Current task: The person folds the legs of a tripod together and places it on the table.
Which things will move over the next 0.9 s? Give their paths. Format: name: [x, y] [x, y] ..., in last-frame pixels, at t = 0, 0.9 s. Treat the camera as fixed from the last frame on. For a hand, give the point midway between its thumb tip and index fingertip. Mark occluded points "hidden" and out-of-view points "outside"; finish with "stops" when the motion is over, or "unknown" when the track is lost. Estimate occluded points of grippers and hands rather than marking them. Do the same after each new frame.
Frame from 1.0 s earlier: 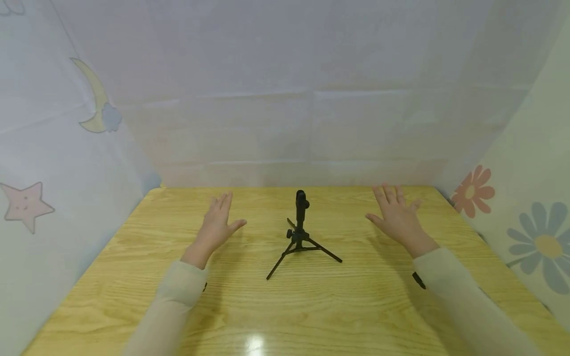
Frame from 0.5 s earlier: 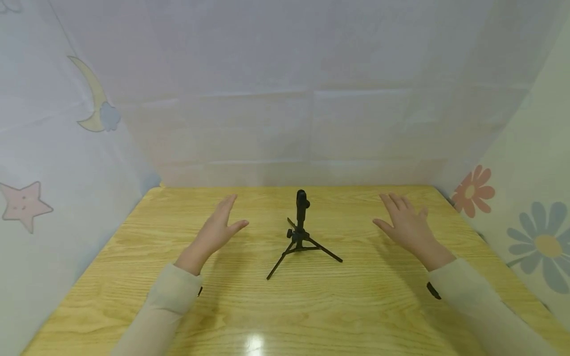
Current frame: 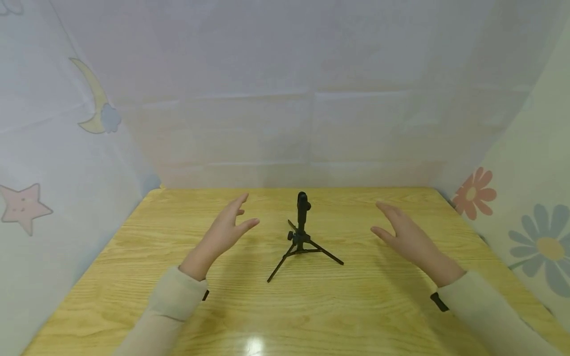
left hand: [258, 207] [286, 204]
right hand: [380, 217] [349, 229]

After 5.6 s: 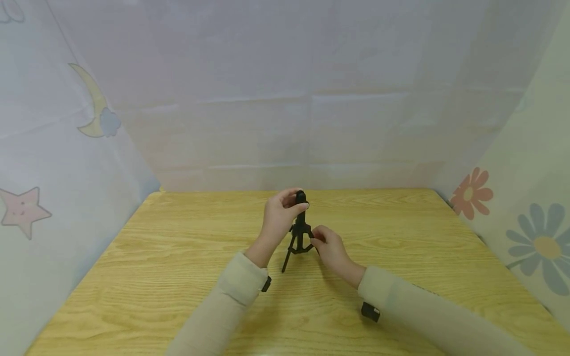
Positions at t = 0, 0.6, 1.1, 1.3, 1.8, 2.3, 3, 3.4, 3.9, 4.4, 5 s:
left hand: [311, 197] [312, 196] [313, 195] [313, 196] [298, 202] [299, 231] [301, 236] stops

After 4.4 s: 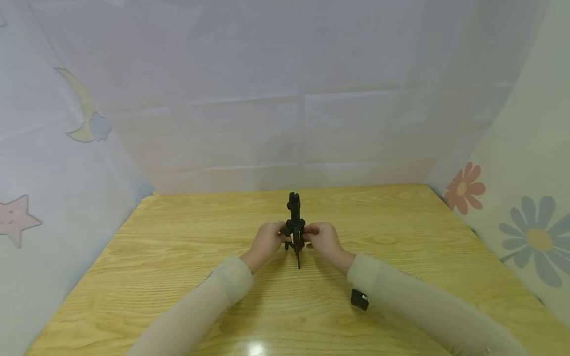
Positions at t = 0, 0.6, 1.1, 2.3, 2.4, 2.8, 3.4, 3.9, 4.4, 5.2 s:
left hand: [298, 237] [297, 240] [298, 243] [303, 249] [303, 250] [299, 241] [307, 229] [306, 230] [307, 235] [307, 235]
right hand: [308, 235] [309, 233] [318, 241] [319, 239] [319, 238] [320, 236] [319, 231] [320, 231] [318, 232] [315, 234]

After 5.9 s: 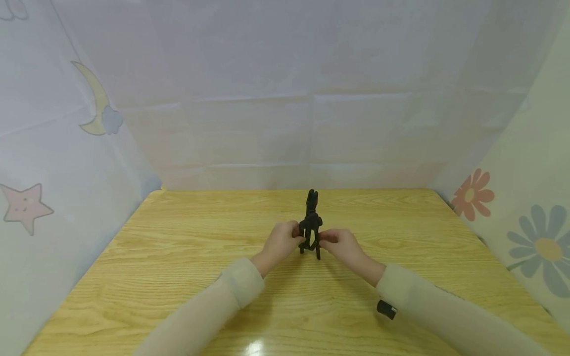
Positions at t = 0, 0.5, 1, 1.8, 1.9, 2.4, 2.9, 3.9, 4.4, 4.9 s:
left hand: [309, 240] [312, 241] [312, 242] [314, 228] [314, 229] [312, 231] [311, 233] [310, 238] [318, 238] [315, 237]
right hand: [325, 241] [326, 241] [326, 237] [327, 230] [326, 230] [323, 229] [320, 230] [329, 199] [318, 187] [319, 191]

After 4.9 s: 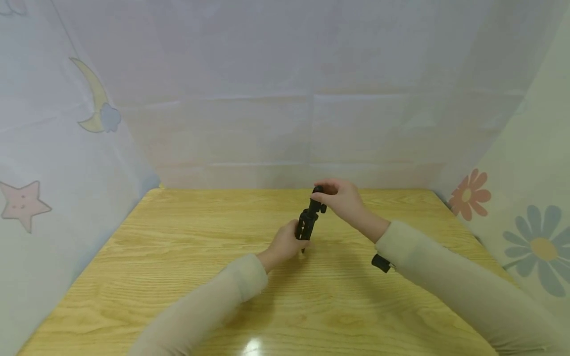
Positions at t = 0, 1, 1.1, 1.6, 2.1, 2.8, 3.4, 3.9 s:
small black tripod: [308, 218] [304, 222] [304, 223] [304, 222] [303, 225] [302, 233] [304, 236] [305, 237]
left hand: [314, 236] [294, 230] [293, 229] [292, 225] [291, 229] [291, 236] [292, 238] [294, 239]
right hand: [319, 190] [337, 214] [337, 216] [340, 220] [337, 224] [335, 233] [336, 236] [337, 238]

